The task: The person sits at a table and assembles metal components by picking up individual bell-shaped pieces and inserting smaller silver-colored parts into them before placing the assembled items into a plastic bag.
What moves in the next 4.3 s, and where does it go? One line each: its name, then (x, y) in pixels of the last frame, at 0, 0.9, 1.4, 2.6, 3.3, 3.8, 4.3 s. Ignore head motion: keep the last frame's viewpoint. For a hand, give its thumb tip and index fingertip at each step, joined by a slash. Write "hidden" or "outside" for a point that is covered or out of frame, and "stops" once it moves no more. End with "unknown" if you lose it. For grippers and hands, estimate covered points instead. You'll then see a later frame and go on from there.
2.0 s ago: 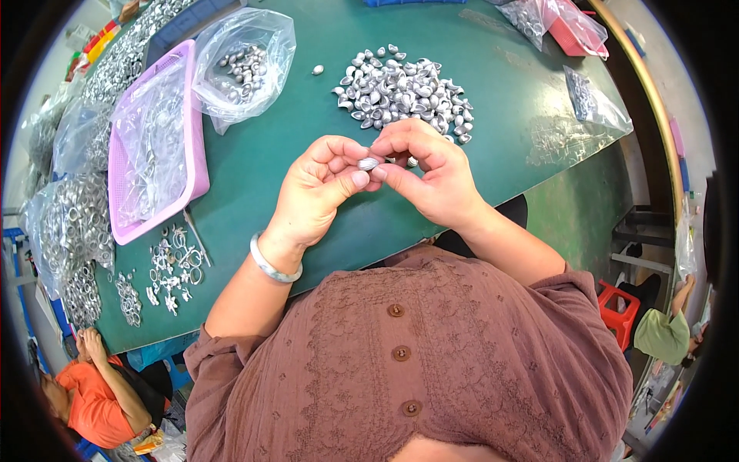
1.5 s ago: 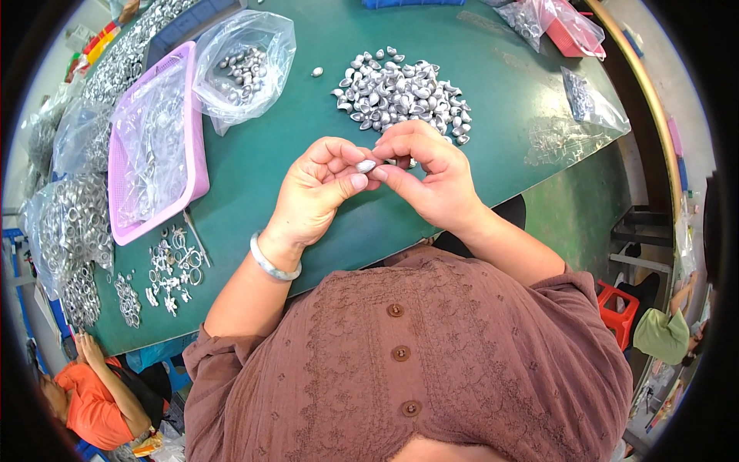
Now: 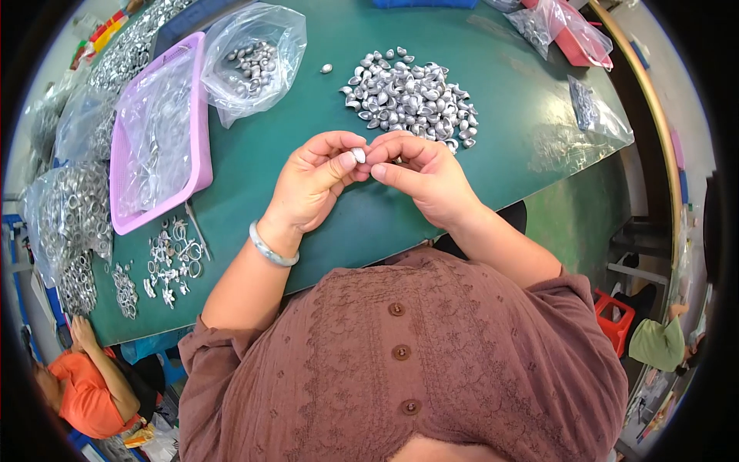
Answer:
silver bell-shaped metal shell: (358, 155) (353, 153) (357, 157) (326, 166) (325, 169) hidden hidden
left hand: (350, 154)/(358, 141) (345, 152)/(355, 139) (346, 155)/(359, 143) (326, 149)/(333, 135) (330, 139)/(339, 135) (343, 147)/(360, 153) (343, 147)/(360, 157)
right hand: (378, 168)/(375, 163) (380, 165)/(383, 155) (373, 167)/(380, 156) (381, 116)/(374, 114) (367, 120)/(361, 112) (368, 159)/(368, 144) (372, 161)/(372, 148)

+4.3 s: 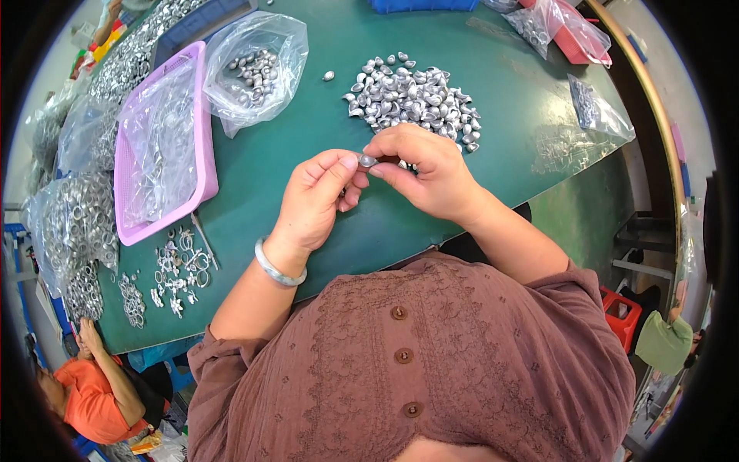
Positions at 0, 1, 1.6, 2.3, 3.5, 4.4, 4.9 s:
silver bell-shaped metal shell: (367, 161) (364, 161) (343, 162) (348, 150) (373, 167) (363, 170) (360, 167)
left hand: (348, 156)/(365, 165) (348, 153)/(364, 166) (329, 151)/(343, 158) (340, 148)/(355, 160) (359, 171)/(365, 171) (350, 155)/(364, 171) (347, 154)/(363, 173)
right hand: (377, 168)/(377, 156) (381, 154)/(370, 159) (371, 123)/(374, 115) (364, 152)/(361, 141) (379, 178)/(367, 152) (377, 180)/(370, 146) (375, 181)/(368, 163)

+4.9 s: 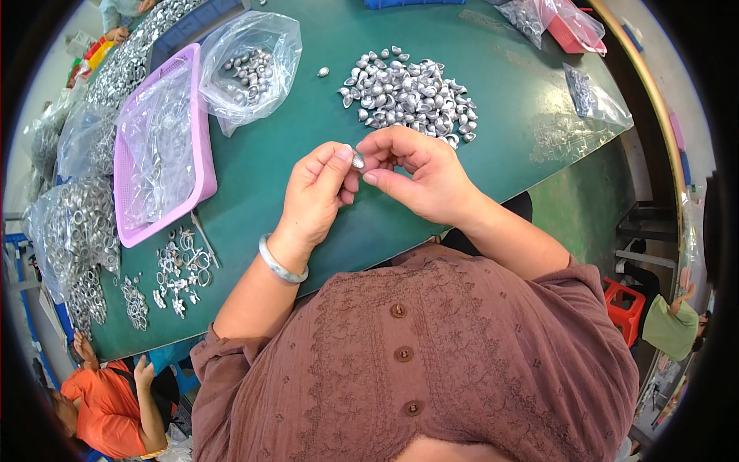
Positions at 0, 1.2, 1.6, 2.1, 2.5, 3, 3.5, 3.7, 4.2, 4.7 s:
silver bell-shaped metal shell: hidden (342, 183) (337, 176) (345, 178) (344, 180) (340, 181) (340, 181) (340, 183) (339, 181) (340, 165)
silver bell-shaped metal shell: (357, 159) (346, 162) (342, 167) hidden hidden hidden hidden hidden hidden hidden
silver bell-shaped metal shell: hidden hidden (341, 116) (354, 156) (354, 156) (358, 157) (360, 159) (362, 159) (364, 150) hidden
left hand: (344, 147)/(360, 166) (334, 151)/(351, 169) (332, 144)/(356, 147) (342, 147)/(365, 148) (338, 149)/(359, 151) (341, 148)/(357, 157) (342, 149)/(359, 160) (343, 153)/(358, 160) (339, 150)/(358, 154) (326, 143)/(343, 134)
right hand: (372, 173)/(364, 155) (356, 97)/(355, 94) (356, 113)/(351, 109) (371, 159)/(365, 131) (368, 168)/(363, 144) (367, 172)/(362, 147) (369, 171)/(360, 149) (370, 171)/(359, 150) (373, 161)/(358, 138) outside

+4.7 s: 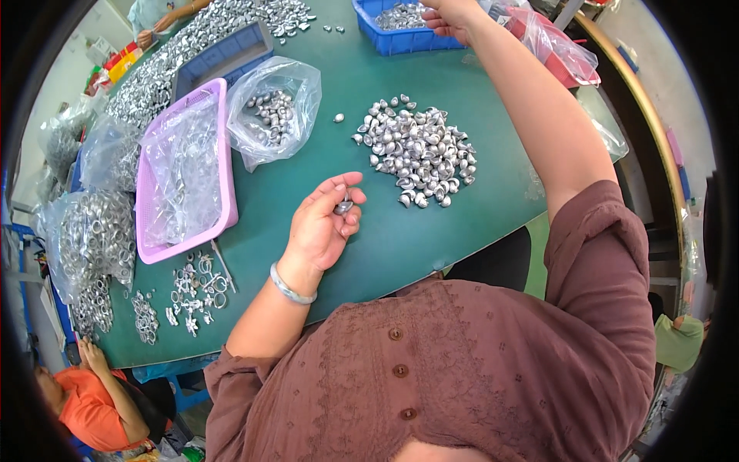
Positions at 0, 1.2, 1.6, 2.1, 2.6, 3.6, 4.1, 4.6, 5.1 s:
silver bell-shaped metal shell: hidden hidden (378, 135) (395, 147) (426, 144) (507, 140) (436, 165) (399, 164) (364, 191)
left hand: (330, 188)/(345, 179) outside (484, 205)/(493, 186) (478, 195)/(485, 177) (484, 188)/(490, 171) (431, 256)/(461, 213) outside unknown
right hand: (395, 9)/(400, 18) (368, 137)/(369, 129) (385, 141)/(386, 130) (409, 153)/(408, 146) (612, 166)/(575, 141) (513, 149)/(505, 146) (443, 177)/(440, 170) (407, 177)/(409, 169) (377, 195)/(376, 189)

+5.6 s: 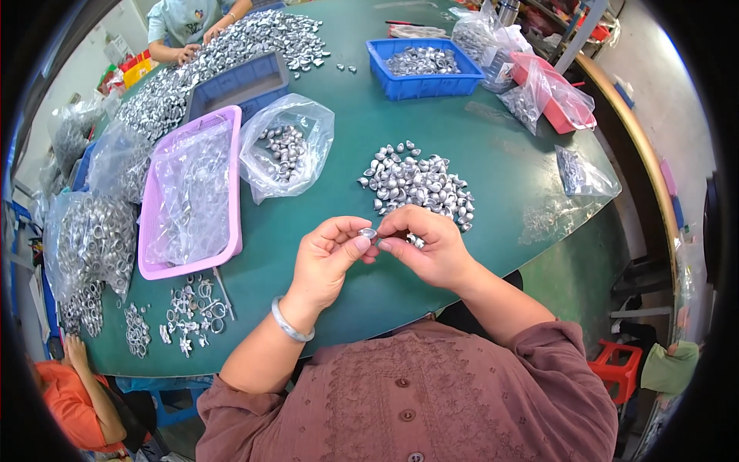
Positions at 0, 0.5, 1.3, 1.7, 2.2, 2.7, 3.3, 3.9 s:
silver bell-shaped metal shell: (367, 233) (371, 238) (360, 238) (357, 259) hidden hidden hidden hidden
silver bell-shaped metal shell: hidden hidden hidden hidden (389, 250) (383, 252) (375, 255) (380, 251)
left hand: (365, 240)/(368, 224) (358, 233)/(372, 238) (350, 227)/(362, 237) (366, 243)/(375, 238) (381, 257)/(388, 250) (370, 251)/(383, 248) (367, 254)/(375, 254) (370, 247)/(379, 244)
right hand: (387, 242)/(388, 233) (387, 237)/(385, 234) (411, 232)/(410, 225) (407, 247)/(409, 238) (395, 256)/(396, 247) (393, 257)/(398, 225) (415, 238)/(412, 226) (417, 227)/(413, 220)

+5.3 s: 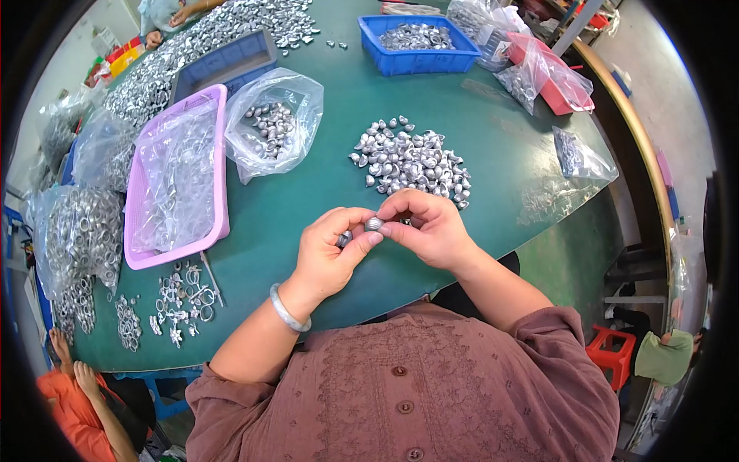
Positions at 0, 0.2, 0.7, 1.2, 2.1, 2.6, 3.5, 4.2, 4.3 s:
left hand: (374, 234)/(374, 221) (371, 232)/(375, 215) (369, 233)/(376, 211) (369, 232)/(377, 215) (353, 218)/(374, 223) (354, 218)/(374, 221) (350, 211)/(359, 211) (365, 219)/(375, 223) (372, 225)/(383, 233)
right hand: (385, 227)/(381, 216) (384, 229)/(380, 208) (387, 232)/(383, 203) (388, 233)/(385, 202) (403, 208)/(400, 190) (409, 194)/(405, 188) (388, 197)/(387, 189) (385, 195)/(387, 187) (382, 195)/(384, 187)

